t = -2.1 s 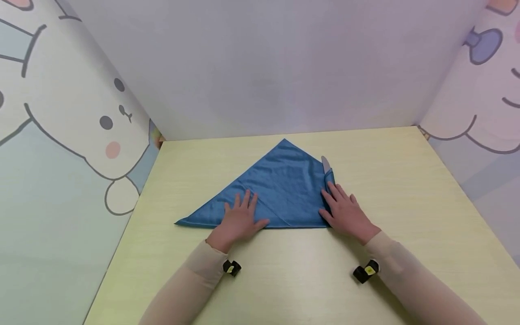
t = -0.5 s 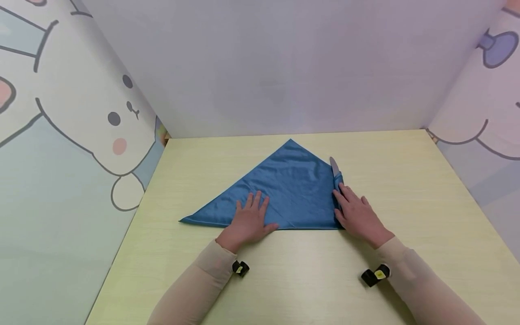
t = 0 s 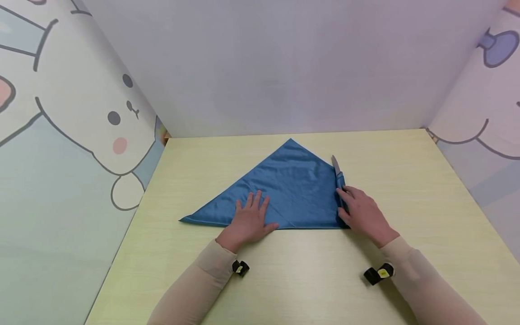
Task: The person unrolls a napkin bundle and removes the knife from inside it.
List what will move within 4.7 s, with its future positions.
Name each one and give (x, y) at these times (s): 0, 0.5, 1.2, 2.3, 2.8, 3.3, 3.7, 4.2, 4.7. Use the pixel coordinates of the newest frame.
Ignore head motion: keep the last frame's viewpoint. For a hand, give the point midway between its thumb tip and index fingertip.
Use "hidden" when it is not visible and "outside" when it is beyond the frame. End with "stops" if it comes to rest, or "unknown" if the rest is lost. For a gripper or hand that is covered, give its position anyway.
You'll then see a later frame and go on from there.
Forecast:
silver table knife: (339, 174) (340, 174) (346, 179) (347, 181) (346, 181) (348, 181) (352, 181) (356, 183) (357, 186)
right hand: (342, 200) (346, 202) (355, 204) (349, 205) (353, 202) (357, 201) (361, 202) (367, 203) (368, 204)

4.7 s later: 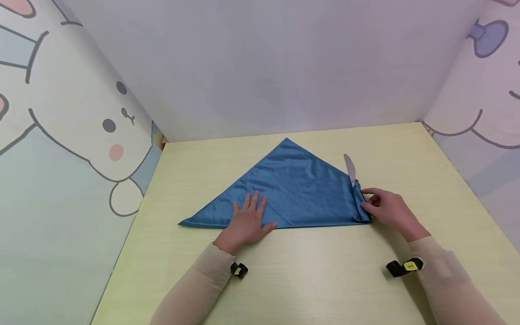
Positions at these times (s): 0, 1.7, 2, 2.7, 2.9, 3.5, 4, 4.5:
right hand: (365, 200) (361, 204) (362, 204) (372, 202) (377, 201) (379, 200) (381, 202) (364, 212)

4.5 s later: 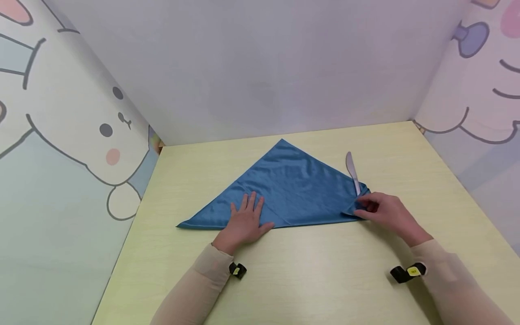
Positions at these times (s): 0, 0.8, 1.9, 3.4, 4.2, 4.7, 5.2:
right hand: (359, 209) (352, 213) (358, 219) (400, 206) (409, 213) (397, 203) (364, 195)

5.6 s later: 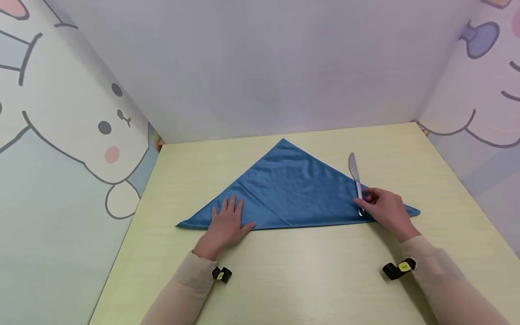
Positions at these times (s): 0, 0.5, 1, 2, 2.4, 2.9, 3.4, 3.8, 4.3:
silver table knife: (358, 183) (357, 184) (356, 183) (359, 175) (370, 165) (374, 164) stops
right hand: (363, 199) (363, 199) (366, 199) (370, 187) (380, 179) (388, 170) (387, 167) (383, 170) (381, 172)

